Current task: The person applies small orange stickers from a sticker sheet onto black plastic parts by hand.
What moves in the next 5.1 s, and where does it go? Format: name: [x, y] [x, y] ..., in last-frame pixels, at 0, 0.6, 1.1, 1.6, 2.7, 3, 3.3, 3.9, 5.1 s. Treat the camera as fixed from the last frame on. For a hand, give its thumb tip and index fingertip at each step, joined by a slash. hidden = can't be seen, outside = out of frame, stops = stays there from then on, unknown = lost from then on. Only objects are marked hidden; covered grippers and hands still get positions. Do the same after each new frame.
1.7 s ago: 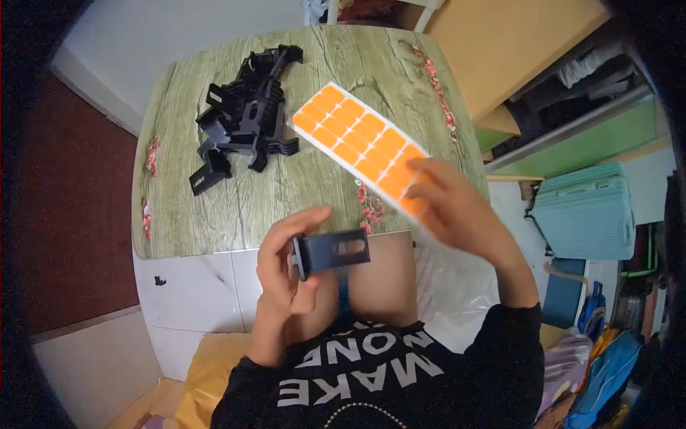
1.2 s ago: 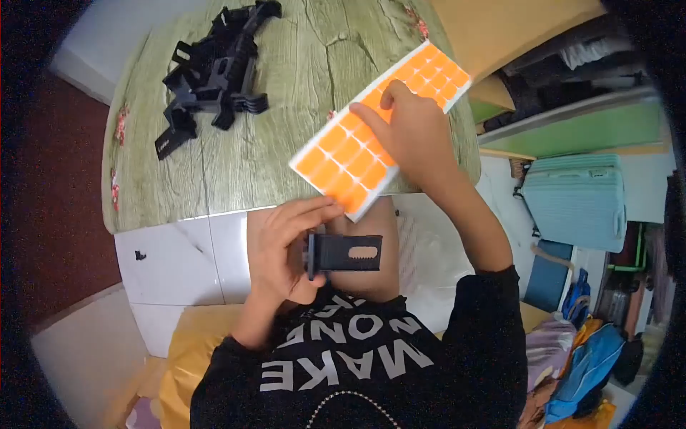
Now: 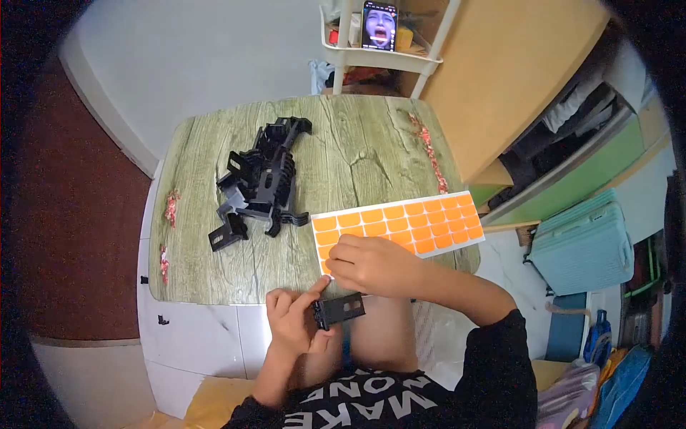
black plastic slotted bracket: [338, 311] [328, 302] [378, 319] [380, 331] [377, 341] [363, 323] [334, 320] hidden hidden
small orange sticker: hidden [434, 239] [372, 344] [364, 349] [356, 361] [348, 345] [347, 323] hidden hidden
small orange sticker: hidden [331, 256] [331, 256] [331, 256] [331, 256] [331, 256] [331, 256] [327, 258] [337, 371]
left hand: [339, 326]/[318, 290] [324, 322]/[311, 276] [341, 338]/[378, 290] [334, 351]/[382, 297] [330, 363]/[371, 305] [329, 352]/[358, 298] [314, 353]/[336, 300] [363, 360]/[360, 333] [307, 295]/[310, 250]
right hand: [341, 274]/[336, 265] [422, 244]/[425, 237] [387, 343]/[382, 349] [384, 343]/[375, 354] [378, 338]/[367, 353] [368, 341]/[357, 338] [345, 342]/[330, 332] [341, 261]/[336, 252] [356, 346]/[335, 312]

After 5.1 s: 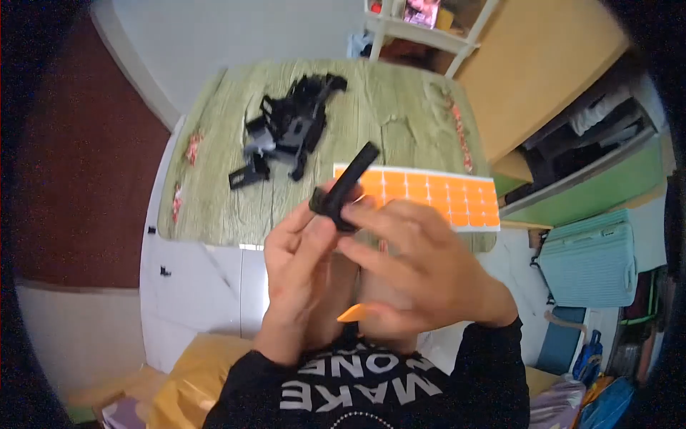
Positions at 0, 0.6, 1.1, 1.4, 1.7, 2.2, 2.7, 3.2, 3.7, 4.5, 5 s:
black plastic slotted bracket: [341, 193] [387, 278] [393, 301] [357, 263] [341, 292] [352, 305] [351, 325] [351, 325] [351, 325] [351, 325] hidden
black plastic slotted bracket: hidden hidden hidden hidden hidden [326, 88] [326, 88] [327, 83] [363, 205] [365, 256] [387, 280]
small orange sticker: [352, 313] [366, 308] [365, 323] [351, 291] [337, 310] hidden hidden hidden hidden hidden hidden
small orange sticker: [347, 190] [347, 190] [347, 190] [347, 190] [347, 190] [347, 190] [339, 188] [338, 74] [469, 203] [365, 289] [362, 307]
left hand: [331, 226]/[339, 185] [352, 306]/[377, 245] [360, 314]/[383, 261] [344, 305]/[362, 247] [331, 312]/[342, 266] [352, 329]/[347, 308] [359, 254]/[348, 221] [351, 255]/[344, 219] [341, 238]/[338, 178] [326, 284]/[361, 259] [346, 299]/[377, 269]
right hand: [373, 291]/[359, 245] [391, 306]/[383, 311] [392, 313]/[382, 320] [373, 305]/[360, 304] [366, 328]/[358, 327] [354, 197]/[346, 187] [350, 194]/[342, 188] [349, 70]/[341, 73] [445, 198]/[367, 192] [376, 292]/[371, 297] [380, 300]/[368, 315]

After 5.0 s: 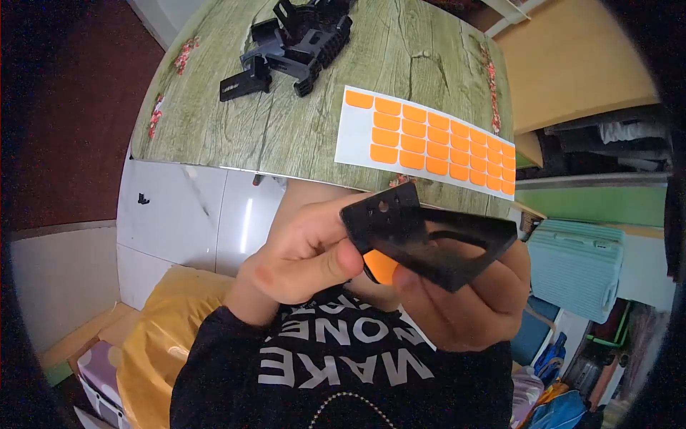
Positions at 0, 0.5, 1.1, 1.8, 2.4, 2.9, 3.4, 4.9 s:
black plastic slotted bracket: [416, 234] [416, 246] [425, 259] [426, 265] [422, 269] [414, 256] [338, 249] hidden
small orange sticker: [381, 266] [376, 273] [385, 280] [391, 289] [381, 288] [377, 279] [351, 260] hidden
small orange sticker: [359, 99] [359, 99] [359, 99] [359, 99] [359, 99] [359, 99] [359, 99] [470, 83]
left hand: [363, 253]/[401, 217] [365, 264]/[396, 221] [377, 267]/[409, 227] [378, 279]/[407, 253] [375, 283]/[406, 240] [370, 283]/[402, 228] [339, 268]/[365, 222] [383, 147]/[377, 107]
right hand: [405, 260]/[392, 281] [408, 273]/[390, 291] [414, 265]/[399, 298] [393, 280]/[390, 304] [406, 289]/[410, 283] [399, 277]/[395, 241] [387, 234]/[376, 204] [462, 74]/[430, 61]

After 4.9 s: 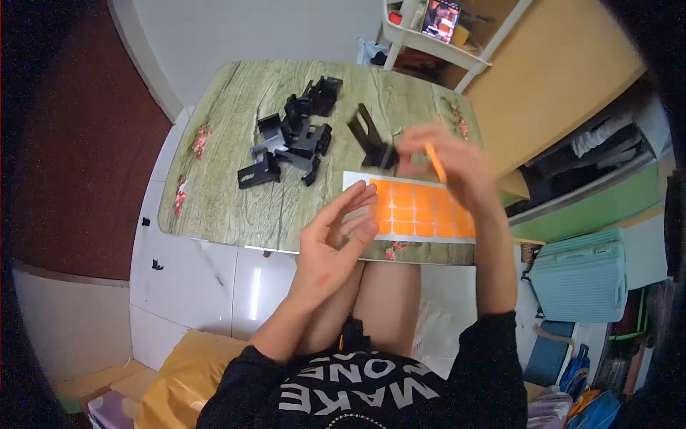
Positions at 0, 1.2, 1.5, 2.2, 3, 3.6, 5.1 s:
black plastic slotted bracket: [372, 142] [419, 282] [429, 289] [363, 308] hidden hidden hidden
black plastic slotted bracket: hidden hidden hidden hidden [313, 140] [367, 158] [404, 297]
small orange sticker: [435, 162] [399, 311] [404, 312] hidden hidden hidden hidden
small orange sticker: hidden [383, 232] [383, 232] [383, 232] [380, 164] [413, 164] [385, 320]
left hand: [374, 227]/[367, 194] [367, 303]/[417, 254] [366, 317]/[418, 268] [362, 344]/[367, 283] [375, 278]/[368, 241] [371, 236]/[361, 203] [377, 344]/[396, 277]
right hand: [427, 157]/[403, 151] [416, 290]/[406, 307] [407, 295]/[408, 293] [388, 263]/[384, 247] [387, 171]/[384, 171] [416, 166]/[397, 161] [403, 314]/[397, 315]

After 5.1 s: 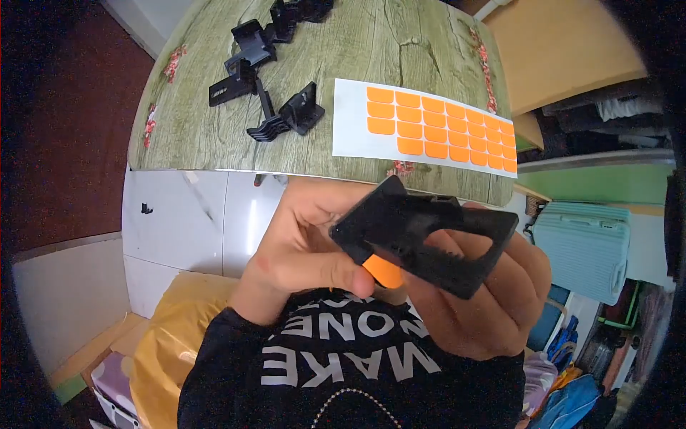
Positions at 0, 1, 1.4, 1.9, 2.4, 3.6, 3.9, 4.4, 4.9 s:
black plastic slotted bracket: [413, 236] [355, 240] [348, 255] [348, 255] [348, 255] hidden hidden hidden hidden
black plastic slotted bracket: [302, 110] [302, 110] [302, 110] [302, 110] [368, 150] [402, 273] [397, 272] [333, 252] [352, 239]
small orange sticker: [381, 127] [381, 127] [375, 125] [356, 112] [482, 193] [369, 300] [364, 299] hidden hidden
small orange sticker: [381, 110] [381, 110] [381, 110] [381, 110] [381, 110] [381, 110] [381, 110] [381, 110] [369, 156]
left hand: [370, 301]/[402, 204] [351, 277]/[346, 237] [376, 221]/[370, 184] [369, 202]/[365, 176] [305, 194]/[327, 186] [353, 303]/[395, 215] [352, 306]/[393, 212] [327, 285]/[341, 210] [351, 260]/[349, 223]
right hand: [409, 260]/[402, 263] [413, 158]/[410, 140] [391, 137]/[387, 128] [377, 99]/[375, 96] [471, 184]/[451, 169] [391, 333]/[393, 332] [397, 340]/[396, 339] [365, 271]/[355, 261] [393, 171]/[379, 152]

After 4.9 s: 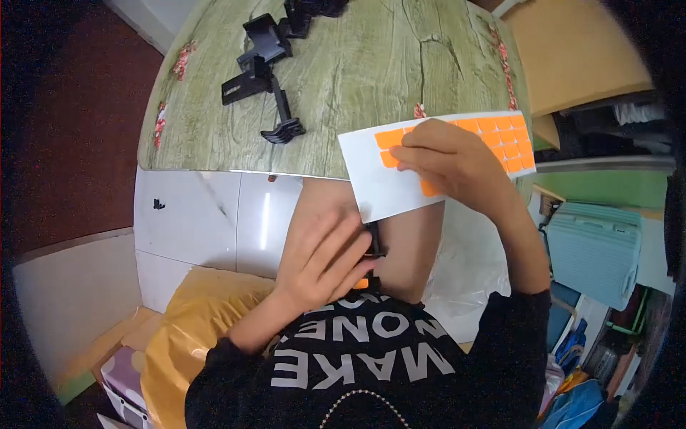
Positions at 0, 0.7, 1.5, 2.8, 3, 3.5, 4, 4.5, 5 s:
black plastic slotted bracket: [283, 117] [283, 117] [392, 211] [414, 244] [382, 238] [377, 249] [379, 252] [379, 252] hidden
black plastic slotted bracket: outside outside outside outside outside outside outside outside [407, 158]
small orange sticker: [390, 159] [440, 141] [423, 255] [389, 275] [399, 242] hidden hidden hidden hidden
small orange sticker: [389, 138] [389, 138] [389, 138] [389, 138] [389, 138] [387, 128] [393, 47] outside [478, 348]
left hand: [370, 263]/[369, 227] [302, 146]/[270, 114] [369, 246]/[396, 170] [375, 300]/[411, 187] [368, 295]/[388, 183] [393, 269]/[396, 227] [390, 205]/[384, 160] [375, 197]/[351, 139] [337, 222]/[436, 195]
right hand: [415, 174]/[401, 155] [450, 133]/[448, 130] [432, 260]/[436, 263] [415, 252]/[407, 251] [387, 266]/[392, 254] [407, 141]/[394, 124] [398, 52]/[400, 55] outside [485, 310]/[478, 296]

